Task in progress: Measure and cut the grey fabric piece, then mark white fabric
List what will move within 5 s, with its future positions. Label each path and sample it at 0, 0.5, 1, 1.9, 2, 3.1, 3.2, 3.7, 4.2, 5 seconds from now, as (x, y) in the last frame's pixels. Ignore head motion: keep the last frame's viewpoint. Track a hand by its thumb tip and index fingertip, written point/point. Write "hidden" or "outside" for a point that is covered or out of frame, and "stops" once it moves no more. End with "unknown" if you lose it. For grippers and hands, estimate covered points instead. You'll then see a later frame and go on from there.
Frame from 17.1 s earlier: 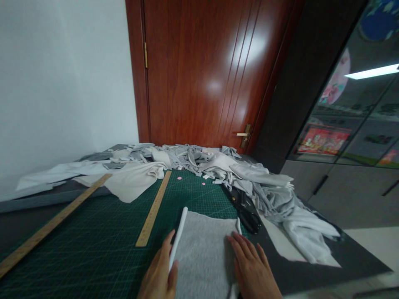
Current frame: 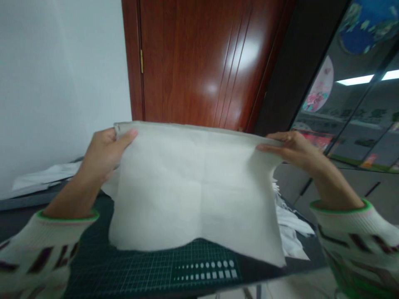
large white fabric sheet: (198, 187) (173, 231) (174, 246) (165, 232) stops
short wooden ruler: hidden (159, 182) (159, 182) (159, 182) (159, 182) (159, 182) (159, 182) (159, 182) (159, 182) (140, 185)
right hand: (258, 150)/(260, 153) (243, 256)/(233, 259) (257, 281)/(235, 263) (222, 234)/(215, 219) (225, 225)/(225, 203) (238, 211)/(237, 207) (237, 206)/(235, 204) (199, 188)/(193, 189) (169, 190)/(159, 189) (167, 176)/(166, 177)

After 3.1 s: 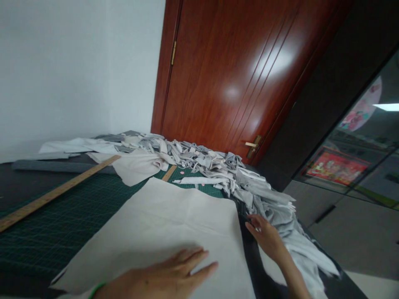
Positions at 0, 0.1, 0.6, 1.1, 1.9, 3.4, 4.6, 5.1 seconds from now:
short wooden ruler: (169, 173) (169, 173) (169, 173) (169, 173) (151, 172) (194, 204) stops
left hand: (194, 298)/(218, 263) (183, 274)/(198, 230) (186, 238)/(193, 213) (187, 239)/(194, 218) (186, 240)/(193, 216) (184, 225)/(188, 208) (183, 223)/(188, 207) (183, 222)/(188, 207)
right hand: (248, 222)/(247, 217) (249, 216)/(245, 213) (208, 188)/(201, 188) (178, 182)/(168, 179) (178, 168)/(177, 169) (191, 184)/(196, 188) unknown

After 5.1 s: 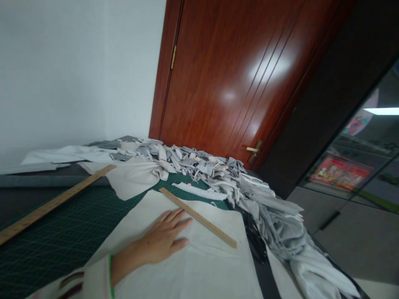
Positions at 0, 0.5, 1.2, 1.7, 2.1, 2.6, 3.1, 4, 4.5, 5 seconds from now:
large white fabric sheet: (187, 257) (187, 257) (187, 257) (187, 257) (187, 257) (190, 234) (189, 243) stops
short wooden ruler: (198, 218) (198, 218) (189, 214) (202, 201) (198, 231) (198, 231) (198, 231) (198, 231) (194, 232) (196, 226)
narrow white fabric strip: (201, 192) (201, 192) (201, 192) (201, 192) (201, 192) (201, 192) (197, 189) (219, 186) stops
left hand: (187, 241)/(191, 222) (179, 228)/(186, 215) (176, 232)/(183, 216) (185, 236)/(193, 213) (187, 260)/(198, 223) (188, 258)/(196, 227) (187, 255)/(196, 222) (188, 253)/(197, 224) (184, 239)/(189, 218) (181, 237)/(194, 212)

